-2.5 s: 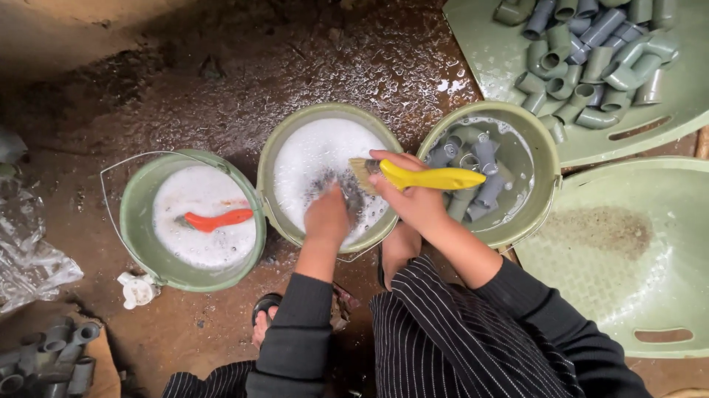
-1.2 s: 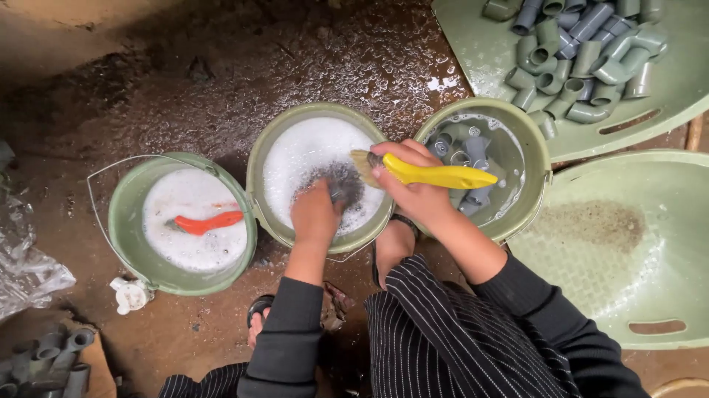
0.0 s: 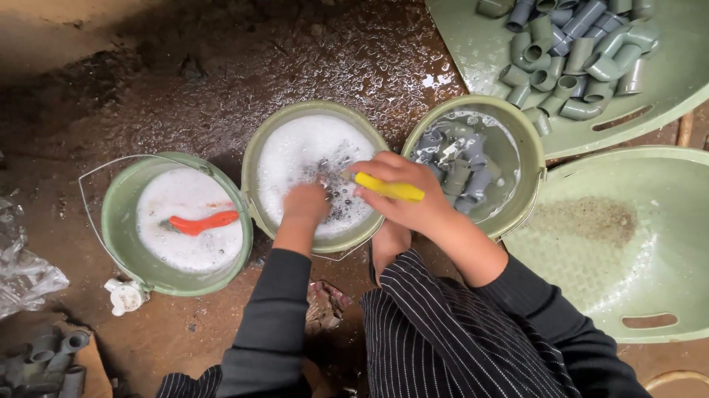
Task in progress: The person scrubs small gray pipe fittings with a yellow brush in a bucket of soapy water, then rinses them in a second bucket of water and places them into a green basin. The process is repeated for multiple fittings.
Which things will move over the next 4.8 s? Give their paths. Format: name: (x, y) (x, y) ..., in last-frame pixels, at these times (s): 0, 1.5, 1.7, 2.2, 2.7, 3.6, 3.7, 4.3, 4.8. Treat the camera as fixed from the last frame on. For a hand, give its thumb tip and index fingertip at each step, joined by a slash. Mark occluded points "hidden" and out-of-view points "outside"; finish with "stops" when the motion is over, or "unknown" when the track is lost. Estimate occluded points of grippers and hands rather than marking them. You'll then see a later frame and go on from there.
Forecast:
yellow-handled paintbrush: (374, 185) (379, 191) (391, 172) (381, 205) (379, 191) (361, 202) (364, 222) (366, 201) (400, 168)
gray-green pipe elbow: hidden (320, 188) (335, 202) (317, 192) (319, 197) (310, 193) (309, 198) (321, 194) (315, 183)
left hand: (323, 205)/(319, 204) (298, 181)/(327, 167) (317, 183)/(329, 185) (284, 180)/(319, 172) (287, 178)/(331, 173) (288, 177)/(309, 177) (291, 181)/(316, 174) (303, 184)/(330, 167) (333, 185)/(311, 161)
right hand: (356, 187)/(353, 170) (335, 197)/(328, 171) (347, 180)/(347, 157) (341, 211)/(336, 187) (345, 195)/(338, 171) (346, 207)/(334, 179) (377, 262)/(330, 206) (345, 200)/(335, 185) (366, 174)/(365, 150)

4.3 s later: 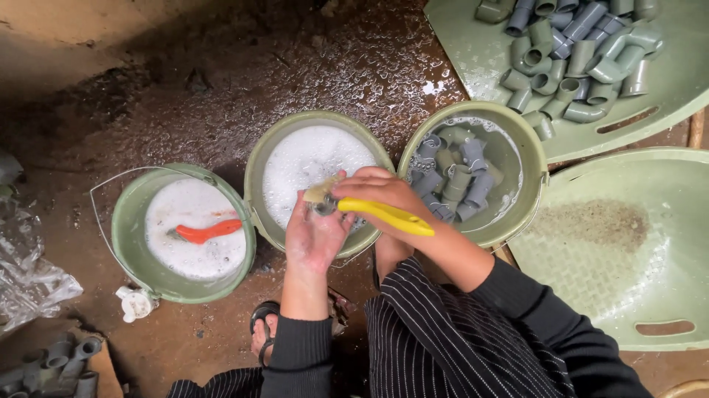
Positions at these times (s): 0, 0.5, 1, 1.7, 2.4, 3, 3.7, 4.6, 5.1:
yellow-handled paintbrush: (366, 209) (399, 176) (347, 219) (359, 201) (404, 198) (392, 224) (409, 219) (402, 209) (400, 216)
gray-green pipe elbow: (322, 202) (315, 191) (314, 200) (318, 184) (342, 205) (333, 208) (338, 210) (341, 216) (343, 207)
left hand: (305, 193)/(331, 176) (333, 193)/(312, 170) (317, 191)/(315, 175) (317, 186)/(306, 182) (328, 203)/(334, 190) (315, 202)/(323, 197) (337, 203)/(343, 198) (325, 205)/(342, 196) (339, 229)/(336, 206)
right hand: (345, 208)/(334, 194) (365, 182)/(364, 159) (343, 220)/(324, 206) (340, 208)/(335, 190) (379, 187)/(372, 175) (359, 225)/(349, 215) (383, 210)/(376, 198) (363, 216)/(364, 194) (372, 224)/(367, 205)

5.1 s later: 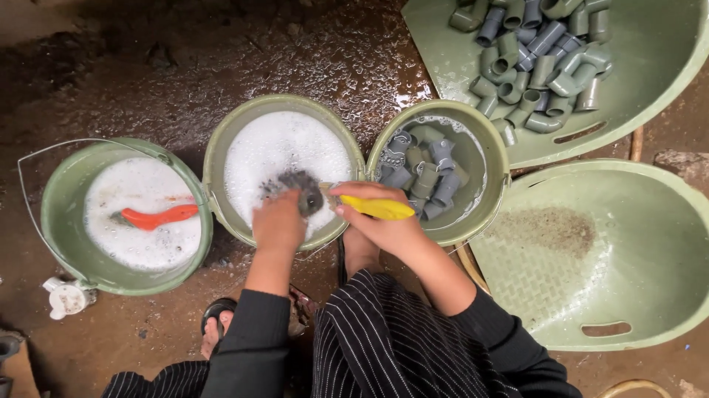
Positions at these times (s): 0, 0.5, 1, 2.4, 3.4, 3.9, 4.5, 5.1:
yellow-handled paintbrush: (363, 203) (373, 203) (396, 182) (471, 178) (415, 186) (357, 217) (360, 227) (361, 212)
gray-green pipe elbow: (308, 200) (288, 204) (302, 189) hidden hidden (419, 187) stops
left hand: (302, 222)/(300, 199) (315, 205)/(307, 183) (311, 210)/(294, 179) (341, 173)/(343, 157) (296, 216)/(294, 214) (294, 181)/(289, 155) (285, 174)/(285, 141) (273, 176)/(285, 152)
right hand: (335, 211)/(330, 191) (335, 209)/(328, 185) (363, 184)/(367, 159) (440, 170)/(447, 143) (386, 181)/(382, 157) (329, 219)/(318, 194) (334, 218)/(325, 193) (348, 219)/(333, 207)

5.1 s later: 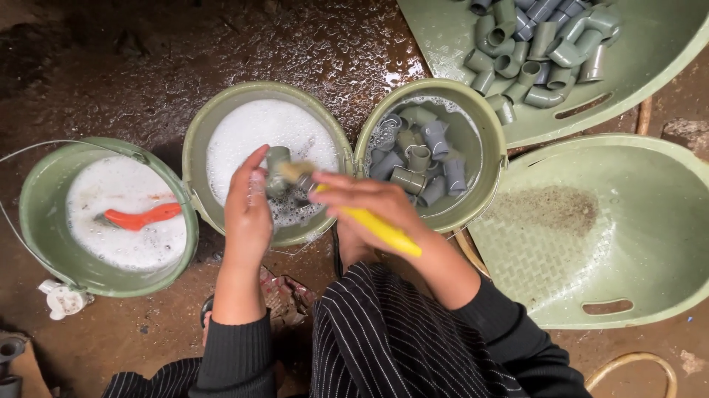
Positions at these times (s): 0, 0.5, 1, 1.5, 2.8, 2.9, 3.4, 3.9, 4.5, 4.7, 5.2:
yellow-handled paintbrush: (346, 208) (324, 236) (327, 227) (341, 214) (319, 232) (332, 202) (351, 192) (351, 195) (398, 158) (433, 147) (314, 184)
gray-green pipe elbow: (276, 170) (275, 169) (271, 176) (271, 186) (248, 178) (253, 187) (261, 188) (269, 190) (284, 168) (372, 169) hidden
left hand: (252, 174)/(263, 146) (254, 185)/(254, 155) (241, 177)/(284, 171) (240, 181)/(275, 176) (223, 179)/(262, 174) (220, 175)/(258, 169) (277, 208)/(278, 201) (284, 193)/(276, 175) (295, 187)/(269, 160) (370, 214)/(345, 156) (269, 168)/(280, 162)
right hand: (333, 215)/(315, 206) (309, 252)/(290, 240) (313, 245)/(294, 230) (327, 224)/(309, 215) (316, 239)/(283, 239) (320, 207)/(299, 194) (333, 198)/(322, 185) (328, 201)/(320, 186) (370, 152)/(375, 131) (417, 139)/(421, 113) (319, 201)/(339, 126)

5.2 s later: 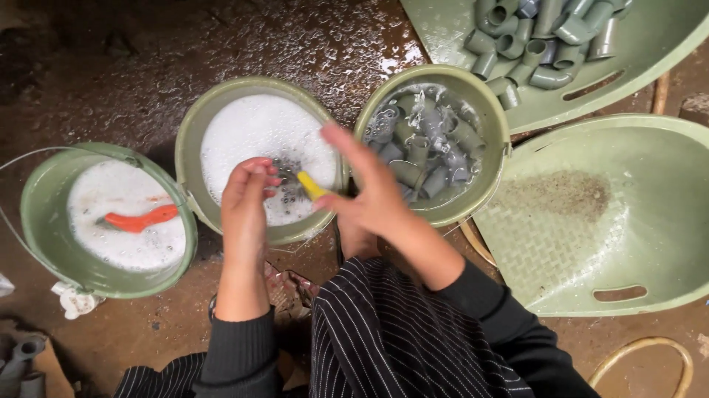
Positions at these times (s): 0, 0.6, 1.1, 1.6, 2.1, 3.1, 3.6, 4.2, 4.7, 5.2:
yellow-handled paintbrush: (307, 185) (293, 171) stops
blue-gray pipe elbow: hidden hidden (458, 156) (445, 134) (491, 197) hidden hidden hidden hidden hidden
gray-green pipe elbow: hidden hidden hidden hidden hidden (424, 144) (476, 139) (616, 60) hidden hidden
left hand: (258, 171)/(270, 164) (444, 177)/(399, 142) (426, 159)/(401, 145) (413, 162)/(408, 128) (423, 167)/(411, 133) (423, 172)/(412, 135) (428, 172)/(405, 129) (426, 166)/(409, 151) (406, 157)/(414, 117) (406, 159)/(417, 120)
right hand: (309, 205)/(326, 126) (400, 132)/(432, 128) (441, 163)/(438, 141) (432, 139)/(432, 121) (475, 204)/(490, 178) (417, 158)/(420, 129) (465, 145)/(492, 113) (639, 63)/(617, 63) (413, 129)/(411, 104) (419, 124)/(436, 105)

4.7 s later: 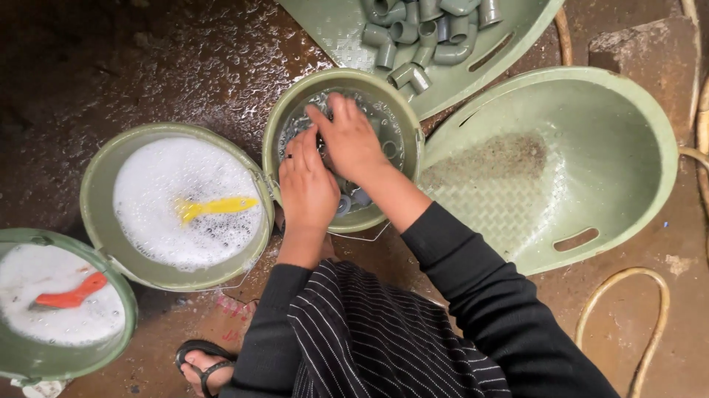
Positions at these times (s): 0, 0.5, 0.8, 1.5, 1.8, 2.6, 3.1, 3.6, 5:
gray-green pipe elbow: hidden (335, 122) (361, 160) (413, 91) hidden hidden hidden hidden hidden
gray-green pipe elbow: hidden hidden hidden hidden hidden (369, 142) (362, 163) hidden hidden
left hand: (319, 166)/(312, 127) (320, 167)/(315, 128) (332, 168)/(323, 140) (335, 169)/(343, 159) (325, 172)/(334, 151) (320, 169)/(324, 143) (324, 168)/(329, 146) (323, 170)/(331, 145) (321, 167)/(323, 141)
right hand: (324, 135)/(313, 111) (323, 131)/(338, 107) (377, 164)/(349, 122) (450, 67)/(398, 81) unknown

